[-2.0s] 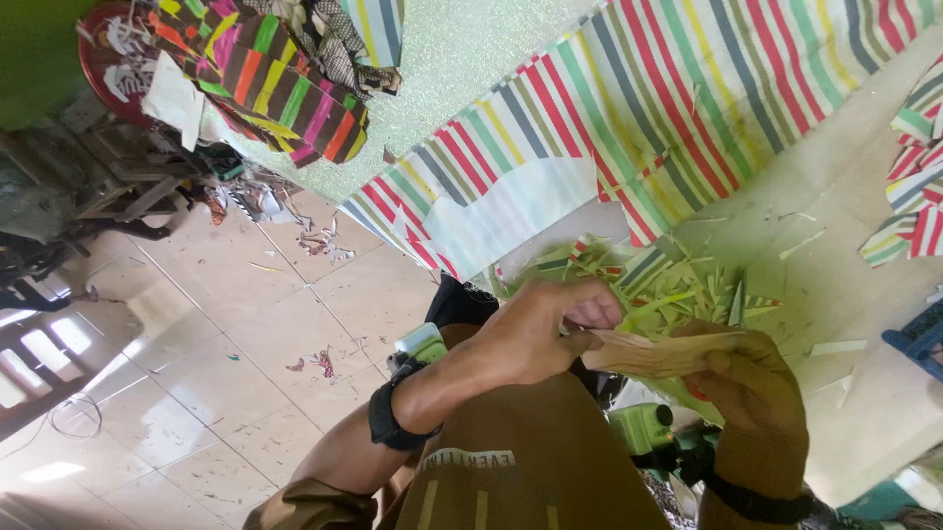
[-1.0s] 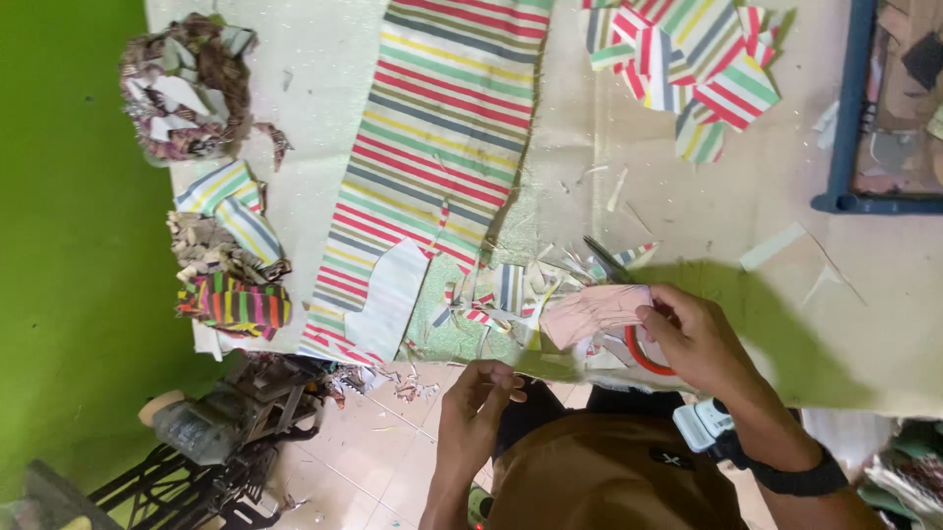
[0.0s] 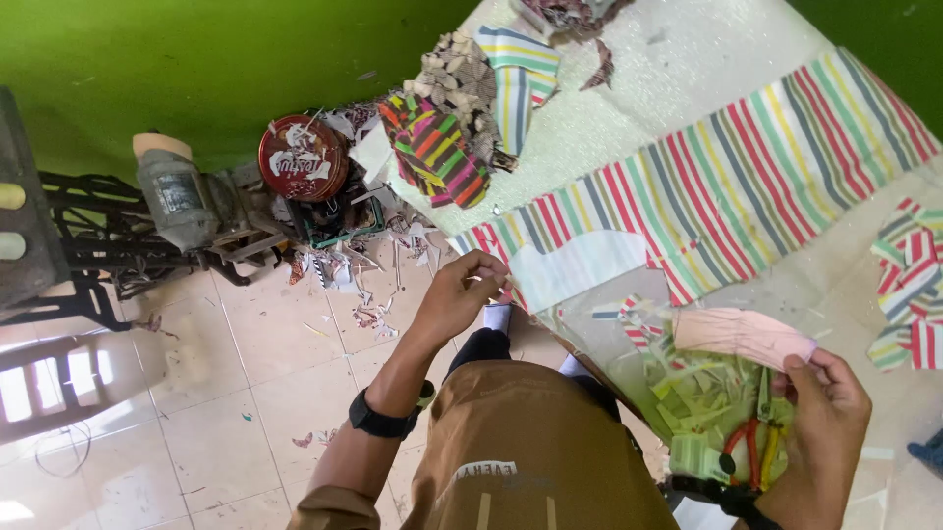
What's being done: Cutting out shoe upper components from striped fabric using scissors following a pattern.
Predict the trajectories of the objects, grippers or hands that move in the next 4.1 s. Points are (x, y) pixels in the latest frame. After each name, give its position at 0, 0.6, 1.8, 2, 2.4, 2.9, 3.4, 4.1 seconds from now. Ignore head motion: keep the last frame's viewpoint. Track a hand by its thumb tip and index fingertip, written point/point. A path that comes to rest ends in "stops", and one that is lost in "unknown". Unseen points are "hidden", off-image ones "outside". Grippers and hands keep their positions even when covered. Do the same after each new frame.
pink cardboard pattern template: (743, 334) (776, 405) (826, 458) (835, 464) (861, 480) (846, 477) (837, 438) (826, 431)
long striped fabric sheet: (707, 199) (707, 199) (729, 198) (727, 195) (741, 201) (718, 201) (722, 209) (730, 207)
left hand: (498, 278)/(502, 273) (636, 297)/(639, 287) (728, 288)/(699, 288) (721, 273)/(706, 272) (718, 295)/(698, 287) (698, 292)/(690, 299) (680, 301)/(675, 304) (653, 238)/(654, 259)
right hand: (792, 361)/(797, 351) (816, 448)/(825, 440) (870, 504)/(872, 493) (884, 510)/(883, 497) (917, 523)/(913, 509) (899, 519)/(898, 508) (893, 474)/(890, 460) (881, 466)/(879, 453)

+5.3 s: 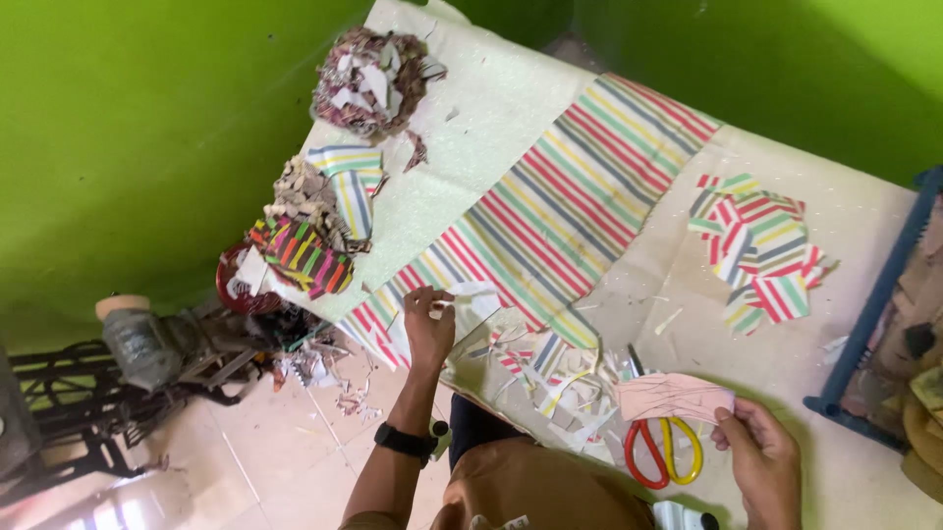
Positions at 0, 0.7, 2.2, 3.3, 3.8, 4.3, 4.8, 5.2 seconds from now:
pink cardboard pattern template: (675, 396) (602, 381) (427, 295) (416, 281) (416, 285) (429, 288) (439, 283) (442, 284)
long striped fabric sheet: (553, 218) (520, 228) (486, 222) (483, 220) (512, 216) (545, 225) (557, 222) (556, 221)
left hand: (448, 306)/(447, 295) (359, 356)/(362, 349) (399, 307)/(404, 303) (389, 299)/(403, 299) (398, 302)/(406, 315) (408, 303)/(409, 313) (414, 300)/(414, 301) (413, 304)/(414, 315)
right hand: (719, 416)/(716, 405) (640, 390)/(641, 381) (457, 282)/(458, 281) (449, 267)/(453, 268) (460, 271)/(474, 266) (658, 440)/(670, 434) (650, 460)/(673, 447) (666, 474)/(675, 458)

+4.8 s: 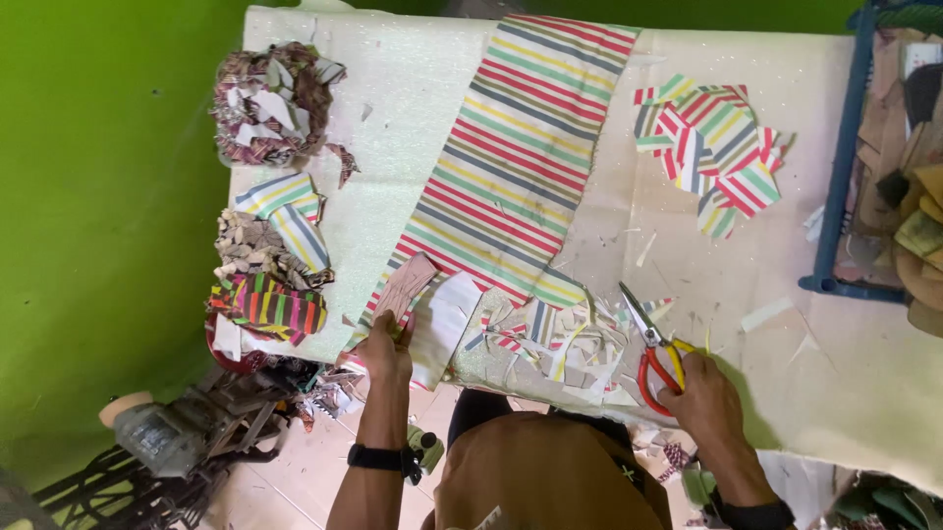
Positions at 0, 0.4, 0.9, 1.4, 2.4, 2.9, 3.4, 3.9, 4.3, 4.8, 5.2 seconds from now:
pink cardboard pattern template: (405, 287) (403, 289) (418, 300) (426, 300) (422, 305) (424, 305) (424, 309) (427, 312) stops
long striped fabric sheet: (501, 184) (494, 184) (510, 185) (518, 174) (514, 177) (512, 176) (513, 180) (518, 182) (521, 183) (516, 184) (513, 188)
scissors with red and yellow handles: (656, 346) (680, 346) (601, 366) (519, 340) (509, 319) (511, 316) (509, 317) (506, 313) stops
left hand: (386, 312)/(386, 313) (381, 319)/(386, 330) (399, 334)/(420, 347) (407, 337)/(425, 350) (408, 337)/(420, 348) (409, 339)/(424, 348) (411, 341)/(430, 349) (414, 344)/(430, 357) stops
right hand: (667, 388)/(686, 368) (688, 396)/(692, 377) (617, 391)/(591, 380) (551, 342)/(508, 354) (518, 327)/(504, 341) (520, 323)/(517, 341) (519, 341)/(519, 343) (505, 332)/(506, 340) (507, 331)/(500, 336) (502, 325)/(502, 331) (502, 332)/(509, 332)

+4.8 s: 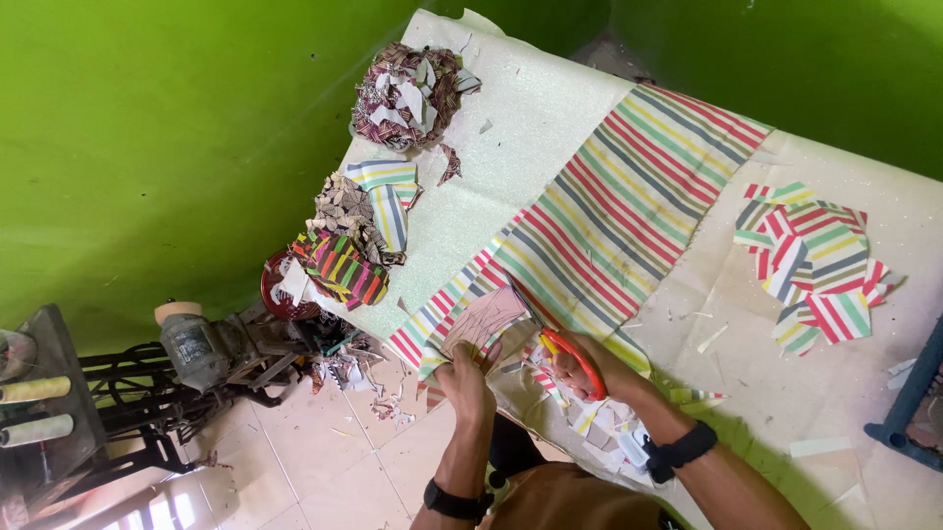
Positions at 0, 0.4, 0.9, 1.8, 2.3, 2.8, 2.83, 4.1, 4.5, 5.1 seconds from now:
pink cardboard pattern template: (485, 318) (485, 321) (485, 321) (464, 298) (421, 283) (415, 311) (415, 314) (419, 351) (428, 353) (433, 359)
long striped fabric sheet: (606, 227) (601, 230) (601, 225) (550, 217) (489, 236) (503, 254) (502, 257) (493, 247) (503, 254) (497, 260)
scissors with red and yellow handles: (548, 334) (548, 337) (576, 304) (530, 249) (559, 272) (481, 298) (481, 302) (516, 346) (569, 394) (530, 365)
left hand: (464, 341)/(470, 357) (462, 344)/(474, 361) (463, 343)/(473, 356) (437, 317)/(452, 343) (362, 290)/(378, 275) (388, 301)/(393, 316) (387, 303)/(393, 314) (431, 348)/(442, 344) (437, 350)/(445, 342) (441, 356)/(445, 345)
right hand: (552, 351)/(548, 357) (550, 358)/(553, 360) (561, 331)/(566, 330) (496, 277)/(512, 264) (493, 289)/(522, 273) (442, 318)/(464, 310) (443, 320)/(464, 312) (495, 382)/(506, 363) (581, 438)/(585, 417) (541, 391)/(538, 380)

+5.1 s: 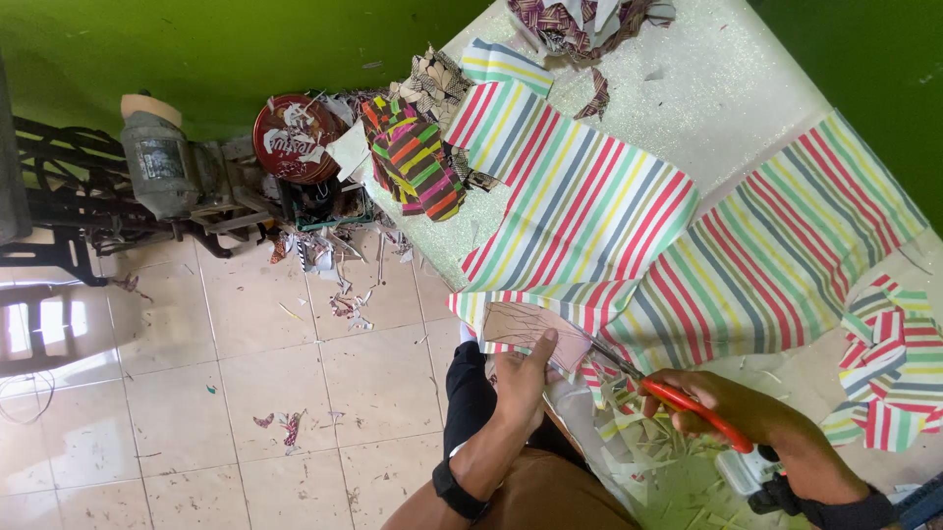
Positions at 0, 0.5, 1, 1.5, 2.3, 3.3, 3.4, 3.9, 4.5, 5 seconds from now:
long striped fabric sheet: (670, 262) (662, 257) (658, 260) (652, 258) (643, 254) (643, 251) (641, 250) (644, 249) (648, 252) (648, 258)
scissors with red and yellow handles: (648, 383) (639, 377) (638, 379) (627, 372) (608, 354) (611, 351) (612, 349) (607, 343) (606, 337) (653, 357)
left hand: (552, 333)/(552, 320) (548, 331)/(549, 321) (550, 337)/(555, 331) (546, 334)/(547, 325) (543, 340)/(544, 328) (544, 348)/(535, 328) stops
right hand: (676, 425)/(634, 395) (648, 411)/(637, 395) (671, 424)/(633, 398) (655, 409)/(627, 398) (629, 381)/(623, 382) (639, 380)/(624, 374) (642, 376)/(621, 367) (632, 368)/(619, 369) (622, 366)/(621, 355) (671, 384)/(661, 373)

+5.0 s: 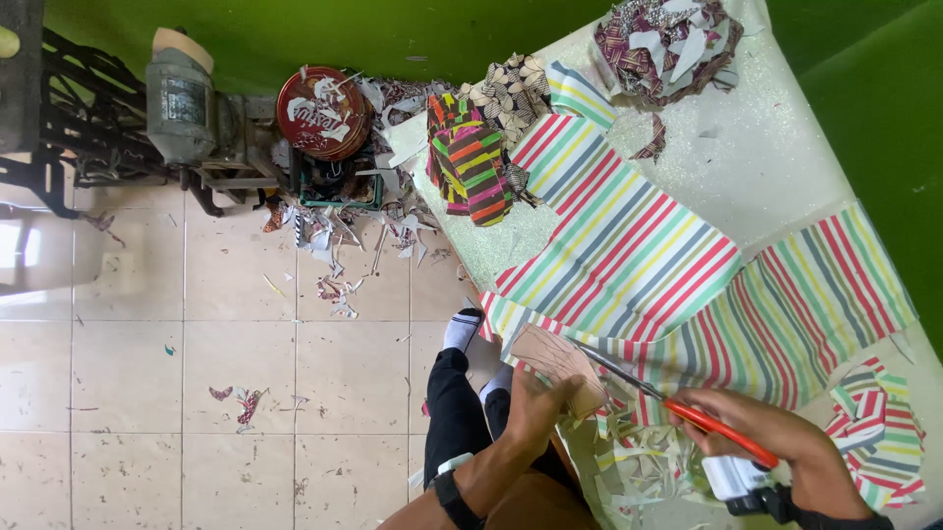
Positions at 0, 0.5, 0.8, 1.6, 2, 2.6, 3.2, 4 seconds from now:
pink cardboard pattern template: (558, 362) (567, 365) (560, 369) (555, 378) (553, 390) (553, 389) (546, 383) (558, 378)
scissors with red and yellow handles: (670, 403) (623, 379) (615, 374) (637, 418) (660, 418) (620, 386) (608, 379) (595, 363)
left hand: (578, 379)/(570, 356) (583, 381)/(576, 358) (581, 384)/(572, 360) (541, 362)/(540, 351) (540, 371)/(517, 337) (544, 374)/(519, 339) (538, 369)/(517, 334) (554, 363)/(533, 328)
right hand: (687, 433)/(673, 420) (602, 412)/(613, 389) (594, 398)/(604, 378) (633, 444)/(625, 421) (679, 444)/(667, 439) (637, 408)/(622, 404) (633, 405)/(609, 399) (627, 383)/(598, 383)

